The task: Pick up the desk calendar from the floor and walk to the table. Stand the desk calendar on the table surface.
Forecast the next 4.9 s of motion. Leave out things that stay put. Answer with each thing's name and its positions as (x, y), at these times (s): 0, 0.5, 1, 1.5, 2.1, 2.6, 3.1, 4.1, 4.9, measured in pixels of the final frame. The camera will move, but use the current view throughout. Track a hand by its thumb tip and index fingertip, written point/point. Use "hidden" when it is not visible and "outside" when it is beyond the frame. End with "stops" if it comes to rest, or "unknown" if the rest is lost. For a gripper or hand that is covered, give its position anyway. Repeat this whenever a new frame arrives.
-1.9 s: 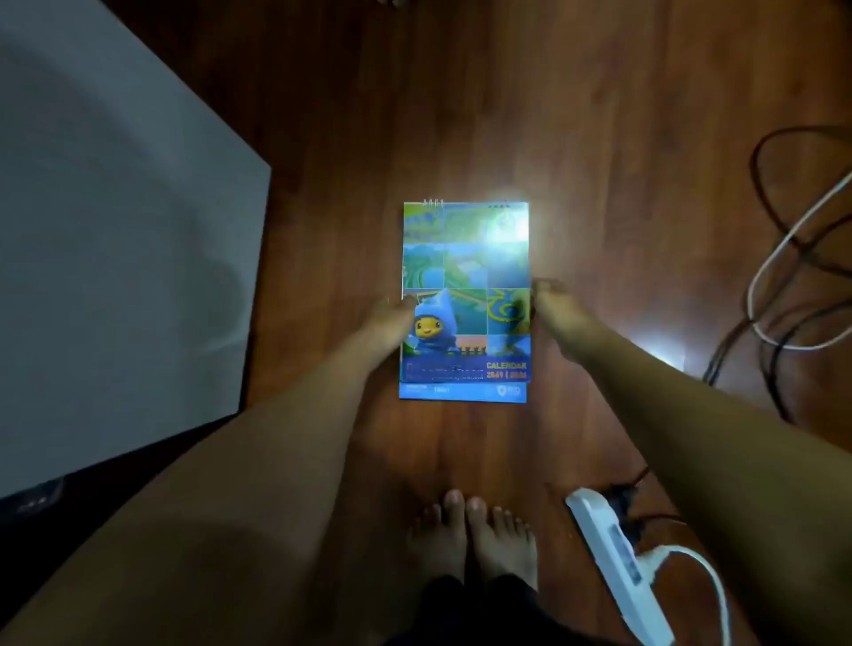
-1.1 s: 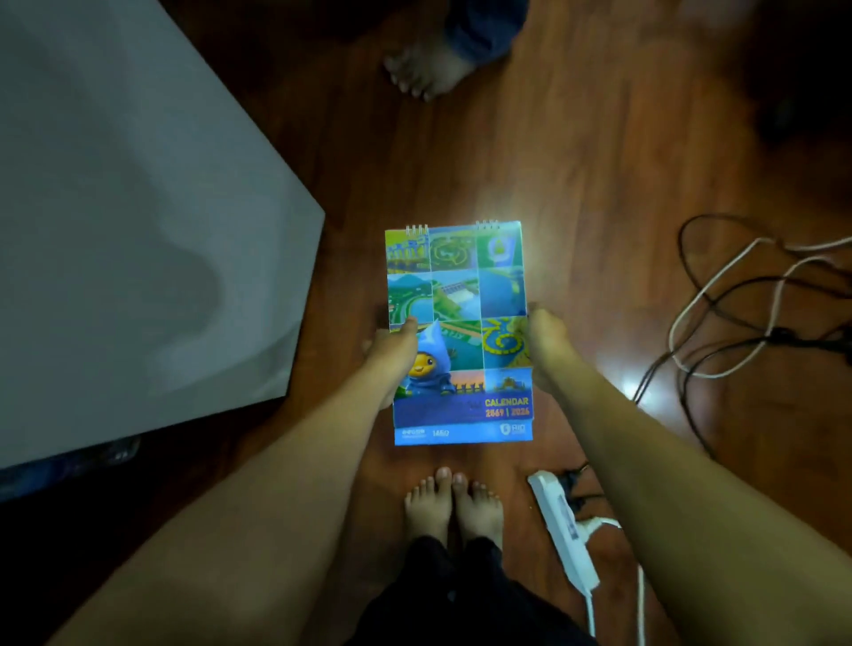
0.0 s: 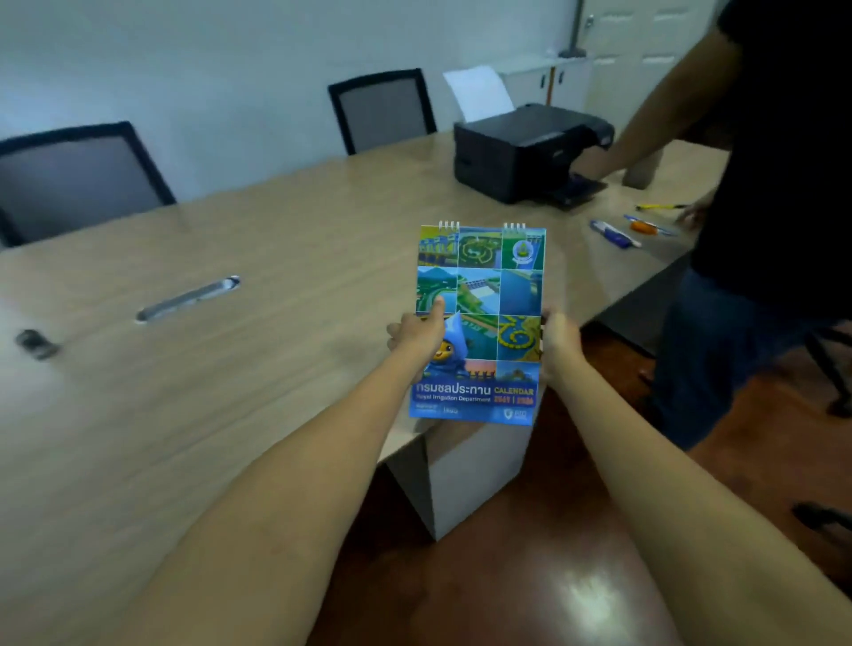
blue spiral-bound desk calendar: (478, 324) (149, 343) (70, 356) (91, 357) (78, 363) (74, 363) (103, 357) (117, 351) (125, 343)
left hand: (439, 296)/(410, 319) (111, 358)/(92, 384) (78, 416)/(39, 425) (9, 427)/(31, 418) (25, 417)/(29, 394) (40, 418)/(23, 386) (46, 409)/(36, 382) (127, 388)/(97, 397) (29, 367)/(85, 357)
right hand: (543, 312)/(528, 311) (227, 298)/(210, 307) (139, 308)/(116, 309) (139, 304)/(122, 315) (81, 409)/(122, 362) (78, 442)/(132, 345) (134, 419)/(158, 331) (146, 269)/(126, 301) (195, 298)/(181, 315)

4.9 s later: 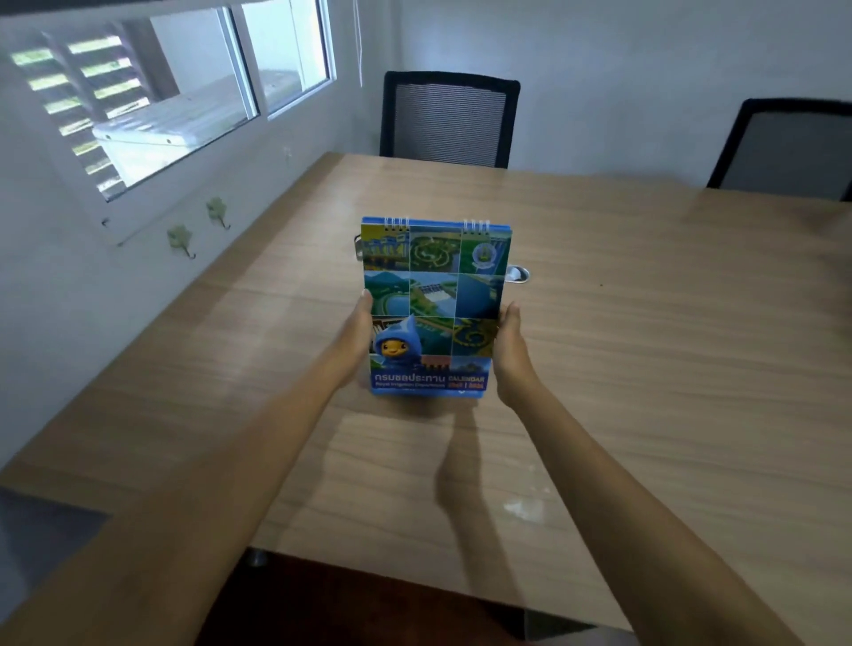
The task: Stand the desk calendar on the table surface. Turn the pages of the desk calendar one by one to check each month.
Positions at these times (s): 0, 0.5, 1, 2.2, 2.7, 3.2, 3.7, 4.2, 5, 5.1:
blue spiral-bound desk calendar: (433, 310) (430, 312) (429, 320) (428, 308) (427, 315) (428, 326) (422, 327) (428, 307) (428, 318) (430, 321)
left hand: (366, 294)/(399, 303) (351, 301)/(374, 309) (351, 303)/(367, 327) (389, 219)/(387, 184) (375, 254)/(344, 244) (365, 284)/(381, 301) (330, 211)/(361, 230) (378, 224)/(386, 208) (365, 288)/(389, 296) (362, 290)/(388, 310)
right hand: (513, 304)/(483, 306) (513, 319)/(487, 314) (496, 325)/(495, 328) (471, 228)/(490, 201) (498, 258)/(518, 256) (504, 282)/(472, 289) (528, 238)/(512, 243) (480, 212)/(484, 196) (508, 283)/(473, 282) (498, 286)/(472, 289)

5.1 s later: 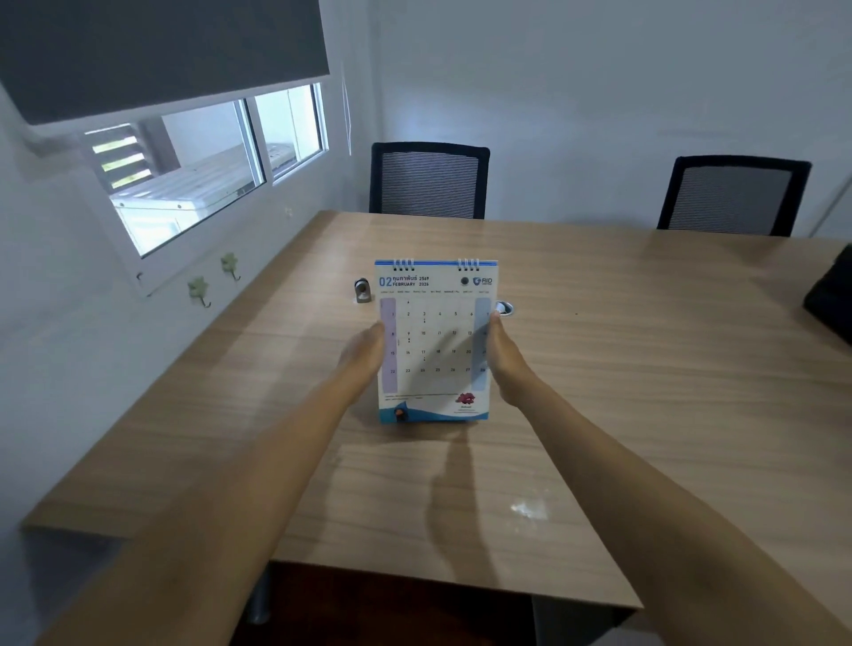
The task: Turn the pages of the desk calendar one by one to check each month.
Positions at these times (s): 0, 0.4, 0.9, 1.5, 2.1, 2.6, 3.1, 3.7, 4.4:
left hand: (379, 318)/(399, 336) (386, 317)/(386, 324) (412, 260)/(412, 229) (409, 282)/(396, 251) (400, 316)/(396, 319) (384, 317)/(377, 345) (331, 237)/(387, 278) (391, 277)/(390, 247) (385, 322)/(362, 304)
right hand: (490, 309)/(468, 315) (501, 313)/(496, 320) (460, 271)/(465, 240) (456, 290)/(473, 251) (472, 323)/(471, 317) (489, 328)/(477, 333) (535, 281)/(511, 288) (450, 283)/(465, 243) (478, 307)/(501, 290)

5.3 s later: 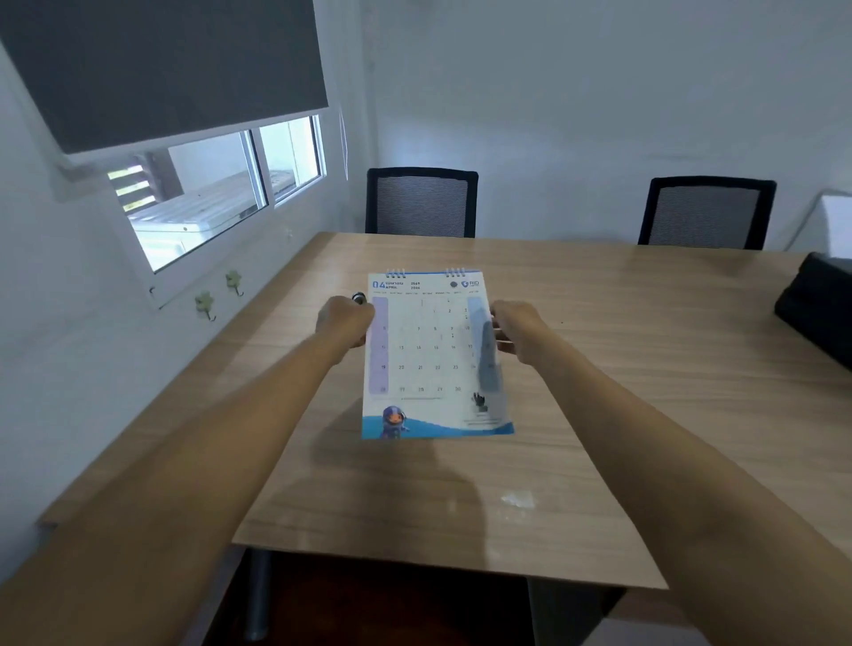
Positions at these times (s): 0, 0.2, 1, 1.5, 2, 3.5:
left hand: (363, 311)/(362, 320) (349, 280)/(370, 283) (395, 296)/(381, 262) (396, 305)/(381, 319) (374, 327)/(370, 329) (366, 281)/(399, 295)
right hand: (494, 311)/(482, 318) (515, 275)/(494, 279) (446, 294)/(460, 261) (460, 324)/(459, 316) (482, 322)/(476, 323) (492, 293)/(467, 308)

